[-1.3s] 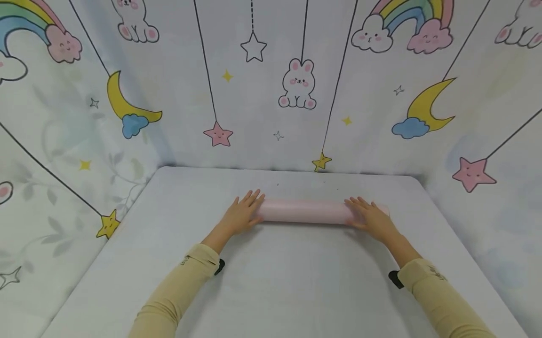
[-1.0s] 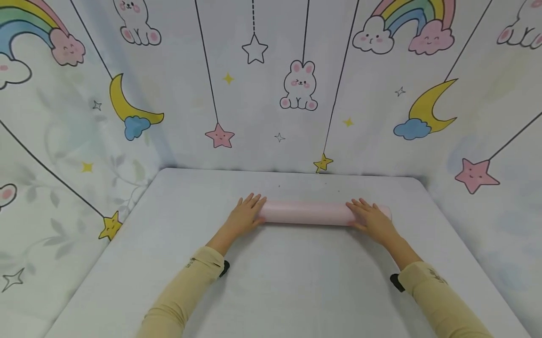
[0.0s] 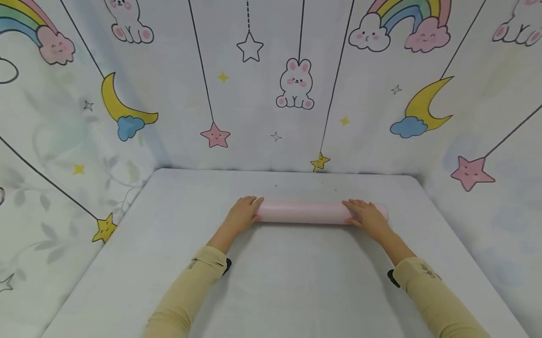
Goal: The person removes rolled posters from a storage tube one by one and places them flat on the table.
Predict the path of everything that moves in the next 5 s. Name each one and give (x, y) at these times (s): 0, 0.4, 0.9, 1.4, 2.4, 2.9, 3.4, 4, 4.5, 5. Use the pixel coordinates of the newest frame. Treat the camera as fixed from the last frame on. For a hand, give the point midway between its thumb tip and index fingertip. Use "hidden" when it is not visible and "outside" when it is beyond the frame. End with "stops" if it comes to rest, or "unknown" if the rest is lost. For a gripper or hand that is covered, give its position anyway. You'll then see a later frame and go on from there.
pink storage tube: (313, 212) (312, 212) (313, 213) (314, 216) (317, 226) stops
left hand: (263, 209) (264, 208) (265, 209) (266, 213) (267, 224) stops
right hand: (347, 213) (345, 213) (347, 214) (349, 219) (352, 227) (353, 230) (352, 230) (348, 228) (340, 228) (327, 227)

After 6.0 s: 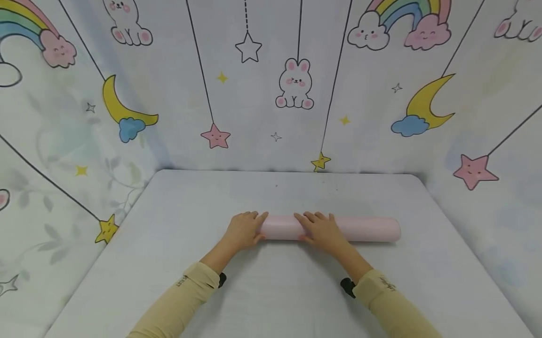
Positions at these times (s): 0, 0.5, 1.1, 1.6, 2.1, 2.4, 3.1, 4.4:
left hand: (269, 226) (269, 226) (269, 226) (268, 227) (253, 220) (243, 220) (244, 225) (240, 225)

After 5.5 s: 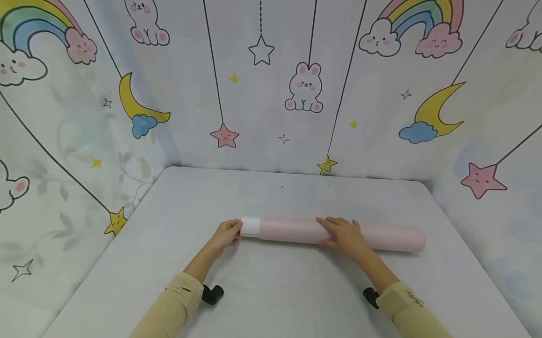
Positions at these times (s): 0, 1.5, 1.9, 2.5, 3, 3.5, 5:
pink storage tube: (341, 234) (376, 239) (383, 241) stops
left hand: (244, 225) (239, 225) (238, 223) (237, 223) (237, 223) (251, 214) (289, 233)
right hand: (320, 233) (354, 237) (360, 239) stops

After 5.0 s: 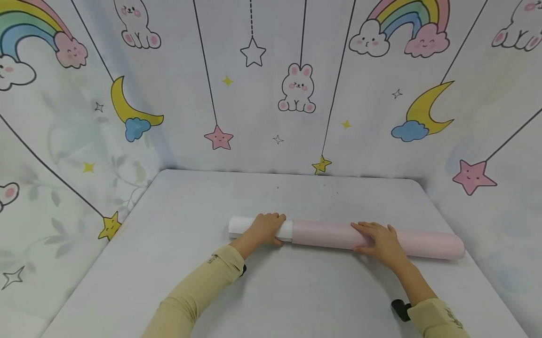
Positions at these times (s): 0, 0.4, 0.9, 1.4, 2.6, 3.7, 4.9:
pink storage tube: (378, 238) (377, 239) (377, 239) (378, 239) (383, 240) (402, 244) (403, 222)
white rolled poster: (271, 230) (271, 230) (271, 230) (271, 230) (262, 231) stops
left hand: (285, 233) (284, 234) (284, 235) (285, 234) (276, 235) stops
right hand: (357, 238) (356, 238) (356, 238) (356, 239) (363, 239) (384, 240) (383, 210)

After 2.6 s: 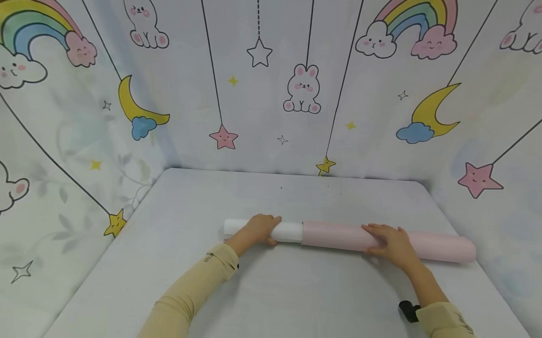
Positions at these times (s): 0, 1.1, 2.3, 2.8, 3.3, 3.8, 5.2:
pink storage tube: (388, 241) (407, 246) (408, 224) (408, 215) stops
right hand: (367, 240) (388, 242) (387, 211) (389, 201) (391, 199) (391, 200) (333, 214)

